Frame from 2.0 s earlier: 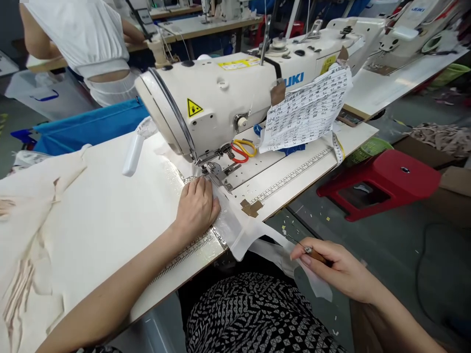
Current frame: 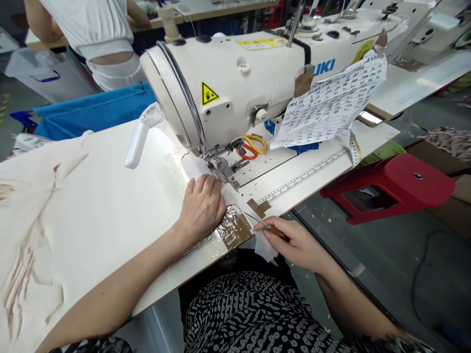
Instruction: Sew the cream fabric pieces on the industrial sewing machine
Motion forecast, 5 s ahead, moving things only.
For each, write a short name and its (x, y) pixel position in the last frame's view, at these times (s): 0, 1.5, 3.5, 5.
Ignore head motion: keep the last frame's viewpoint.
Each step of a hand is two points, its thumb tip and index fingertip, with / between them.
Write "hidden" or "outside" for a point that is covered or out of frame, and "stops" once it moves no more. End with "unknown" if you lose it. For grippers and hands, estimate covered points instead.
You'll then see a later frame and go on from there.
sheer white fabric piece: (230, 196) (229, 200) (227, 199) (216, 187)
wooden-handled awl: (271, 228) (255, 218) (246, 211) (235, 186)
left hand: (222, 194)/(222, 183) (212, 186)/(216, 174) (210, 178)/(212, 180) (209, 175)/(207, 178)
right hand: (264, 230)/(253, 232) (242, 222)/(239, 222) (238, 217)/(233, 208) (231, 193)/(225, 188)

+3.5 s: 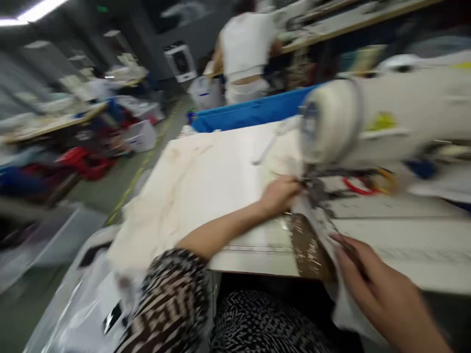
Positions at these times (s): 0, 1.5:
sheer white fabric piece: (318, 224) (308, 205)
wooden-handled awl: (349, 250) (334, 215)
right hand: (336, 250)/(328, 237) (327, 220)/(318, 212)

